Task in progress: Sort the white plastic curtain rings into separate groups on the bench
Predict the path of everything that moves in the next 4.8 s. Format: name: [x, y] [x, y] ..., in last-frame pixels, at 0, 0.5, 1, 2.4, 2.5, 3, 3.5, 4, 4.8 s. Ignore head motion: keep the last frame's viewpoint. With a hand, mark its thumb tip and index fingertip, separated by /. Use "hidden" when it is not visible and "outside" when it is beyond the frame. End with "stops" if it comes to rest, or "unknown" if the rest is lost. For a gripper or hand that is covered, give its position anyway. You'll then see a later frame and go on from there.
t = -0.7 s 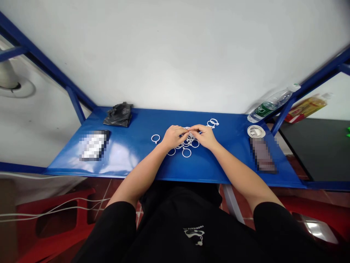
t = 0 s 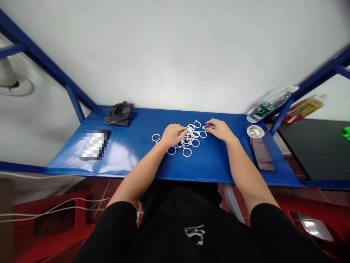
white plastic curtain ring: [214, 121] [214, 121] [214, 121] [215, 118] [217, 116] [190, 132] [191, 133] [191, 133] hidden
right hand: [208, 128]/[205, 124] [205, 130]/[203, 129] [191, 132]/[189, 132] [216, 120]/[215, 120] [216, 118]/[216, 117] [192, 128]/[194, 132] [190, 130]/[192, 134] [191, 130]/[191, 134] [197, 125]/[197, 128]

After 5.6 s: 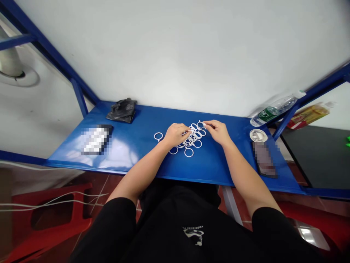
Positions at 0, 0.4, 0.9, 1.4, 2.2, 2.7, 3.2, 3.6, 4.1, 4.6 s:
pile of white curtain rings: [192, 137] [192, 137] [192, 137] [190, 136] [200, 127] stops
white plastic curtain ring: [159, 136] [159, 136] [159, 136] [159, 136] [159, 136] [173, 138] [184, 133] [189, 133] stops
white plastic curtain ring: [209, 126] [194, 132] [194, 128] hidden hidden hidden hidden hidden hidden hidden
left hand: [192, 131]/[191, 131] [193, 132]/[191, 133] [190, 129]/[189, 131] [174, 125]/[168, 119] [164, 130]/[153, 131] [175, 136]/[170, 136] [182, 131]/[180, 132] [186, 131]/[187, 130] [189, 134]/[188, 135] [192, 135]/[188, 134]
right hand: [204, 125]/[201, 124] [194, 132]/[190, 132] [196, 130]/[193, 130] [181, 153]/[177, 137] [188, 137]/[188, 125] [180, 150]/[177, 140] [186, 137]/[185, 133] [188, 136]/[190, 138] [193, 138]/[189, 138] [195, 135]/[190, 137]

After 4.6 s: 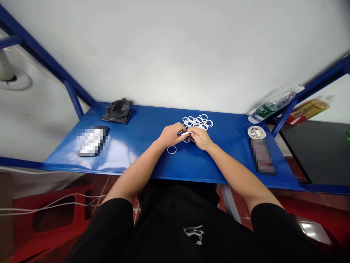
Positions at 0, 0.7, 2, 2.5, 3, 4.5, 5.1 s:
white plastic curtain ring: [185, 134] [174, 121] hidden [157, 126] stops
left hand: [188, 134]/[185, 133] [179, 123]/[177, 127] [178, 125]/[180, 126] [181, 131]/[183, 129] [180, 129]/[183, 129] [178, 131]/[184, 133] [164, 122]/[166, 119]
right hand: [191, 134]/[186, 136] [189, 133]/[186, 123] [184, 138]/[182, 139] [186, 136]/[183, 138] [184, 137]/[183, 137] [183, 138]/[181, 139] [185, 140]/[182, 134]

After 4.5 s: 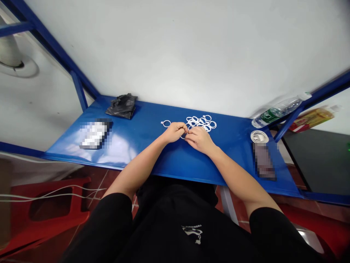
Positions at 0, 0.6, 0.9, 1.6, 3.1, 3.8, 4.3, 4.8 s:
white plastic curtain ring: [184, 134] [181, 129] [181, 129] [178, 127] [180, 130] [177, 128] [169, 120] [166, 124]
left hand: [181, 130]/[187, 132] [168, 120]/[170, 117] [180, 126]/[179, 122] [177, 125]/[183, 122] [179, 127]/[183, 126] [176, 124]/[181, 125] [171, 120]/[173, 119] [184, 124]/[187, 125]

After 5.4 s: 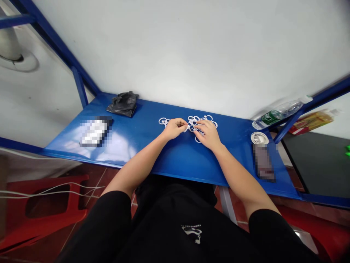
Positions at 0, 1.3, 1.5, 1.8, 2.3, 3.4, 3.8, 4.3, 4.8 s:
white plastic curtain ring: [186, 127] [184, 129] [184, 128] [184, 127] [181, 125] [165, 115] stops
white plastic curtain ring: hidden hidden hidden hidden hidden hidden [185, 128] [181, 121] [180, 125]
left hand: [188, 127]/[187, 127] [182, 128]/[184, 128] [179, 125]/[183, 128] [180, 124]/[185, 124] [176, 123]/[180, 126] [188, 131]/[189, 127] [183, 130]/[186, 131] [177, 122]/[185, 120] [180, 125]/[186, 126]
right hand: [194, 131]/[191, 128] [211, 122]/[211, 122] [211, 123]/[211, 122] [210, 123]/[210, 122] [209, 123]/[210, 122] [209, 124]/[209, 122] [209, 124]/[209, 122] [205, 124]/[205, 120] [193, 132]/[191, 130]

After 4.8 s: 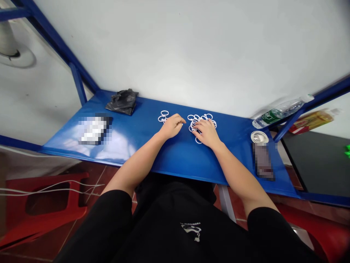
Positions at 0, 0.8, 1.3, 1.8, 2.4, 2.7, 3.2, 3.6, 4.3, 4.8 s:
white plastic curtain ring: [180, 123] [180, 122] [179, 122] [178, 123] [177, 123] [175, 120] [172, 119] [169, 118] hidden hidden
left hand: [180, 123]/[186, 124] [178, 122]/[185, 121] [180, 121]/[185, 120] [180, 122]/[184, 122] [178, 121]/[183, 121] [175, 119]/[180, 120] [169, 115]/[174, 115] [171, 115]/[173, 115] [191, 128]/[193, 125] [189, 125]/[193, 123]
right hand: [193, 131]/[191, 129] [200, 125]/[195, 122] [201, 124]/[198, 119] [200, 124]/[198, 118] [199, 125]/[197, 119] [199, 125]/[197, 119] [204, 123]/[199, 116] [205, 122]/[200, 117] [198, 128]/[194, 118] [194, 134]/[192, 116]

